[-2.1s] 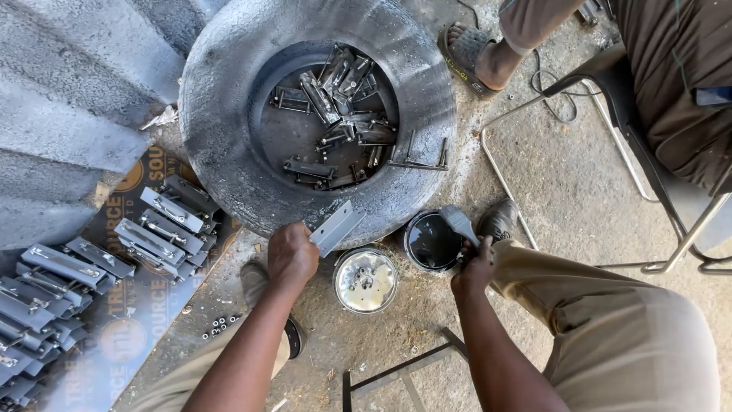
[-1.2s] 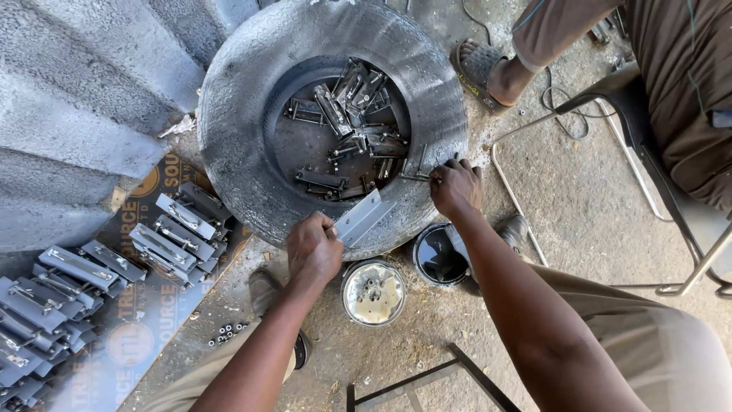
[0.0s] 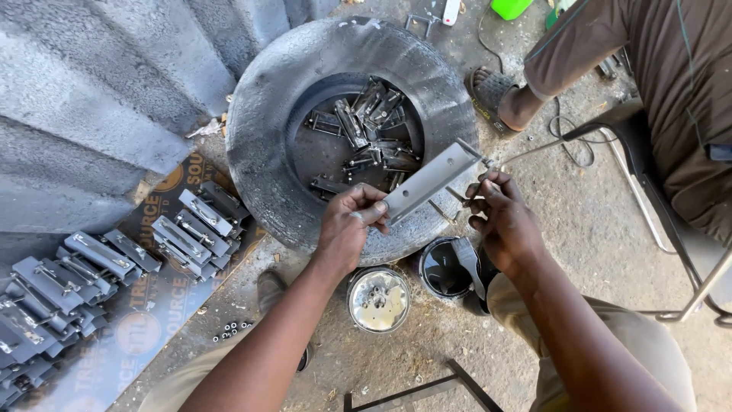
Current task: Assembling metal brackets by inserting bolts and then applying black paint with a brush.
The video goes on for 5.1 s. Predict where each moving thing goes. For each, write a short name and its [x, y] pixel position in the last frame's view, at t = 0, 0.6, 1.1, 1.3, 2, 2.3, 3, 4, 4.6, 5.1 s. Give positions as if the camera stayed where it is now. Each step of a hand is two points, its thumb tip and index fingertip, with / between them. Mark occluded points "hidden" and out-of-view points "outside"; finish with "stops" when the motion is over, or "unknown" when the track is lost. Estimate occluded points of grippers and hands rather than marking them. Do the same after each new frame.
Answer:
grey metal angle bracket: [430, 181] [428, 146] [451, 151] [454, 156] [448, 150] [445, 149] [439, 143] [446, 147] [451, 148] [428, 144]
metal strip with two bolts: [480, 189] [475, 163] [472, 164] [475, 168] [476, 161] [473, 160] [471, 156] stops
left hand: [385, 206]/[388, 201] [396, 183]/[398, 178] [413, 193]/[413, 187] [417, 198]/[417, 192] [409, 192]/[411, 185] [406, 190]/[410, 185] [403, 189]/[406, 184] [408, 193]/[412, 185] [416, 195]/[417, 188] [397, 190]/[399, 181]
right hand: [486, 182]/[485, 179] [494, 148]/[468, 142] [487, 148]/[466, 144] [485, 154]/[470, 151] [490, 152]/[476, 152] [487, 150]/[470, 144] [486, 144]/[464, 136] [480, 143]/[470, 131] [483, 143]/[465, 128] [483, 137]/[461, 129]

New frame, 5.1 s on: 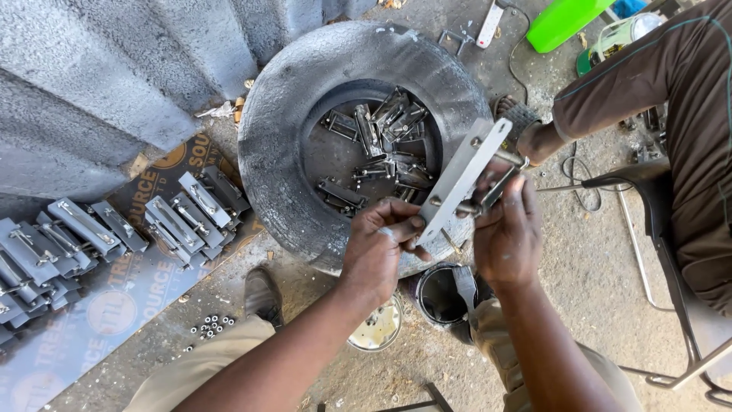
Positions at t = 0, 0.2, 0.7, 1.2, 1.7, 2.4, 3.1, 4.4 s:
grey metal angle bracket: [463, 180] [474, 180] [465, 174] [451, 167] [462, 178] [458, 165] [446, 149] [445, 154]
metal strip with two bolts: [494, 187] [494, 183] [488, 174] [488, 172] [484, 175] [459, 162] [457, 156] [427, 148]
metal strip with two bolts: [447, 239] [447, 239] [447, 239] [447, 239] [447, 239] [447, 239] [447, 236] [498, 164]
left hand: [421, 221]/[426, 212] [433, 221]/[432, 214] [430, 224]/[432, 215] [429, 226]/[430, 216] [429, 221]/[430, 213] [422, 217]/[424, 207] [416, 216]/[418, 204] [409, 222]/[413, 200]
right hand: [519, 180]/[496, 167] [494, 179]/[494, 154] [495, 178]/[501, 145] [509, 180]/[494, 158] [495, 182]/[496, 161] [495, 185]/[476, 160] [449, 238]/[453, 241] [496, 188]/[496, 179]

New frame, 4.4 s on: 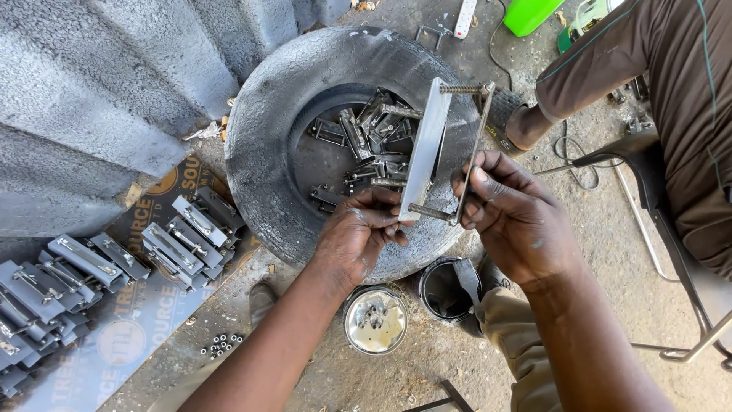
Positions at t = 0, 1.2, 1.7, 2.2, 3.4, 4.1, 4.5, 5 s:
grey metal angle bracket: [424, 150] [444, 169] [464, 180] [456, 179] [456, 170] [453, 216] [449, 220] [405, 184]
metal strip with two bolts: [406, 147] [423, 159] [445, 164] [437, 162] [443, 156] [421, 225] [424, 233] [381, 208]
metal strip with two bolts: [472, 154] [462, 171] [487, 186] [477, 186] [483, 167] [462, 199] [463, 208] [417, 177]
left hand: [397, 222]/[398, 199] [414, 221]/[416, 210] [414, 220]/[415, 212] [410, 218]/[412, 210] [397, 199]/[409, 203] [402, 223]/[413, 213] [421, 240]/[432, 199] [377, 207]/[383, 169]
right hand: [474, 179]/[472, 170] [467, 190]/[462, 157] [527, 154]/[494, 155] [538, 143]/[475, 146] [489, 177]/[466, 159] [433, 233]/[415, 223] [451, 229]/[415, 238] [456, 226]/[450, 211]

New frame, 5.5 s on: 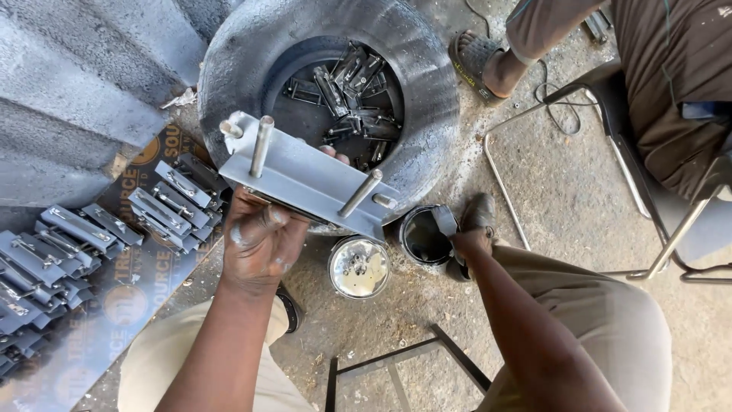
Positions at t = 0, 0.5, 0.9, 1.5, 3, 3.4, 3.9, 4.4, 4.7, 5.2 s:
grey metal angle bracket: [307, 177] [270, 150] [286, 153] [304, 155] [288, 144] [286, 145] [293, 154] [301, 119] [308, 137] [294, 141]
grey paintbrush: [448, 228] [463, 197] [430, 159] [447, 162] [450, 199] [465, 197] [448, 162] [458, 199] [446, 233] [435, 230]
metal strip with two bolts: [292, 206] [275, 174] [289, 171] [308, 171] [287, 161] [283, 162] [295, 172] [289, 129] [299, 140] [288, 143]
metal strip with two bolts: [309, 164] [272, 146] [289, 149] [308, 151] [294, 142] [289, 143] [297, 152] [308, 105] [310, 133] [284, 153]
left hand: [290, 216]/[292, 150] [264, 196]/[257, 115] [209, 154]/[270, 119] [299, 197]/[297, 128] [269, 179]/[276, 109] [263, 181]/[271, 111] [281, 193]/[282, 121] [278, 128]/[281, 120] [300, 130]/[293, 141] [288, 131]/[280, 146]
right hand: [455, 236]/[472, 234] [488, 200]/[491, 206] [479, 153]/[490, 171] [470, 154]/[478, 173] [461, 245]/[476, 227] [480, 210]/[486, 221] [460, 156]/[464, 171] [462, 192]/[470, 195] [440, 232]/[444, 232] [434, 230]/[438, 231]

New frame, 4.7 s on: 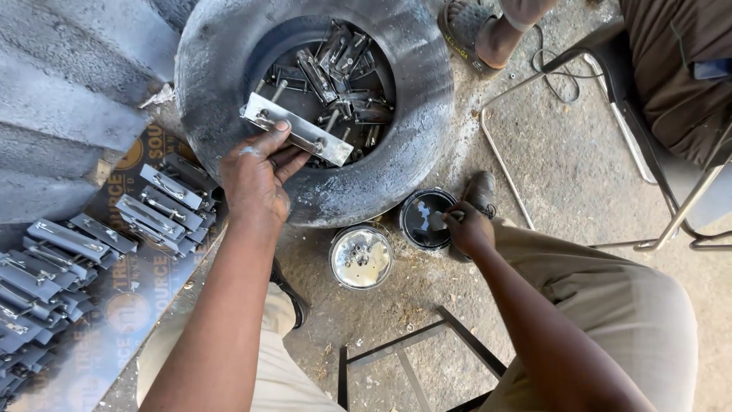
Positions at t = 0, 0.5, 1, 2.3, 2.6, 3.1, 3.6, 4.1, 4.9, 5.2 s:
grey metal angle bracket: [297, 128] [283, 134] [282, 136] [269, 137] [266, 137] [278, 135] [278, 133] [281, 134] [279, 112] [269, 128]
grey paintbrush: [450, 217] [440, 216] [451, 197] [393, 167] [349, 169] [359, 151] [359, 175] [379, 143] [414, 170] [446, 171]
metal strip with two bolts: [288, 133] [277, 136] [277, 140] [268, 138] [268, 139] [278, 136] [278, 136] [279, 136] [276, 120] [267, 162]
metal strip with two bolts: [300, 124] [273, 148] [273, 152] [259, 152] [256, 151] [265, 147] [263, 145] [266, 144] [278, 128] [278, 120]
left hand: [288, 122]/[282, 134] [275, 124]/[268, 140] [274, 129]/[268, 148] [266, 134]/[249, 156] [266, 129]/[249, 154] [277, 130]/[254, 149] [280, 127]/[258, 148] [273, 130]/[257, 145] [273, 121]/[258, 109] [270, 173]/[225, 103]
right hand: [443, 215]/[447, 214] [436, 213]/[441, 213] [469, 197]/[469, 203] [416, 169]/[418, 172] [376, 166]/[379, 171] [377, 155]/[383, 153] [384, 174]/[386, 177] [409, 146]/[409, 147] [444, 169]/[448, 176] [497, 160]/[488, 169]

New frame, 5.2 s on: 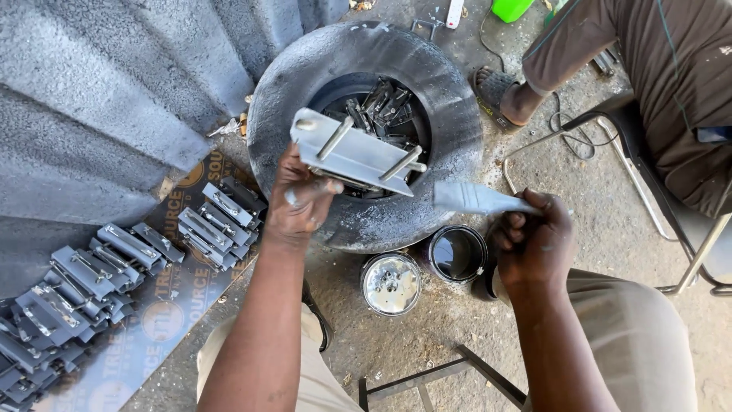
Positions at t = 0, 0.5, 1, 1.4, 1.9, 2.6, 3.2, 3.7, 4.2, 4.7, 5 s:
grey metal angle bracket: [352, 152] [357, 179] [352, 153] [344, 145] [350, 146] [370, 167] [393, 209] [389, 198] [375, 176] [366, 162] [358, 157]
grey paintbrush: [486, 200] [447, 210] [492, 205] [485, 191] [484, 198] [480, 163] [459, 167] [473, 207] [477, 226] [467, 265] [484, 249]
metal strip with two bolts: [347, 179] [356, 194] [345, 180] [332, 169] [336, 168] [347, 179] [369, 209] [365, 202] [353, 186] [347, 177] [341, 174]
metal strip with two bolts: [360, 147] [362, 173] [358, 147] [349, 135] [354, 135] [379, 159] [403, 206] [401, 194] [387, 171] [376, 155] [366, 149]
left hand: [346, 187]/[324, 131] [353, 216]/[345, 151] [344, 185]/[325, 137] [328, 169]/[315, 125] [333, 167]/[315, 116] [344, 177]/[346, 151] [369, 207]/[381, 175] [366, 203]/[376, 169] [352, 185]/[362, 148] [343, 180]/[327, 140] [333, 180]/[314, 141]
right hand: [532, 193]/[523, 200] [486, 193]/[478, 204] [530, 205]/[529, 213] [520, 199]/[522, 208] [533, 207]/[535, 216] [535, 156]/[528, 158] [496, 151]/[491, 156] [513, 197]/[509, 198] [504, 228]/[508, 231] [472, 263]/[485, 271] [497, 243]/[506, 257]

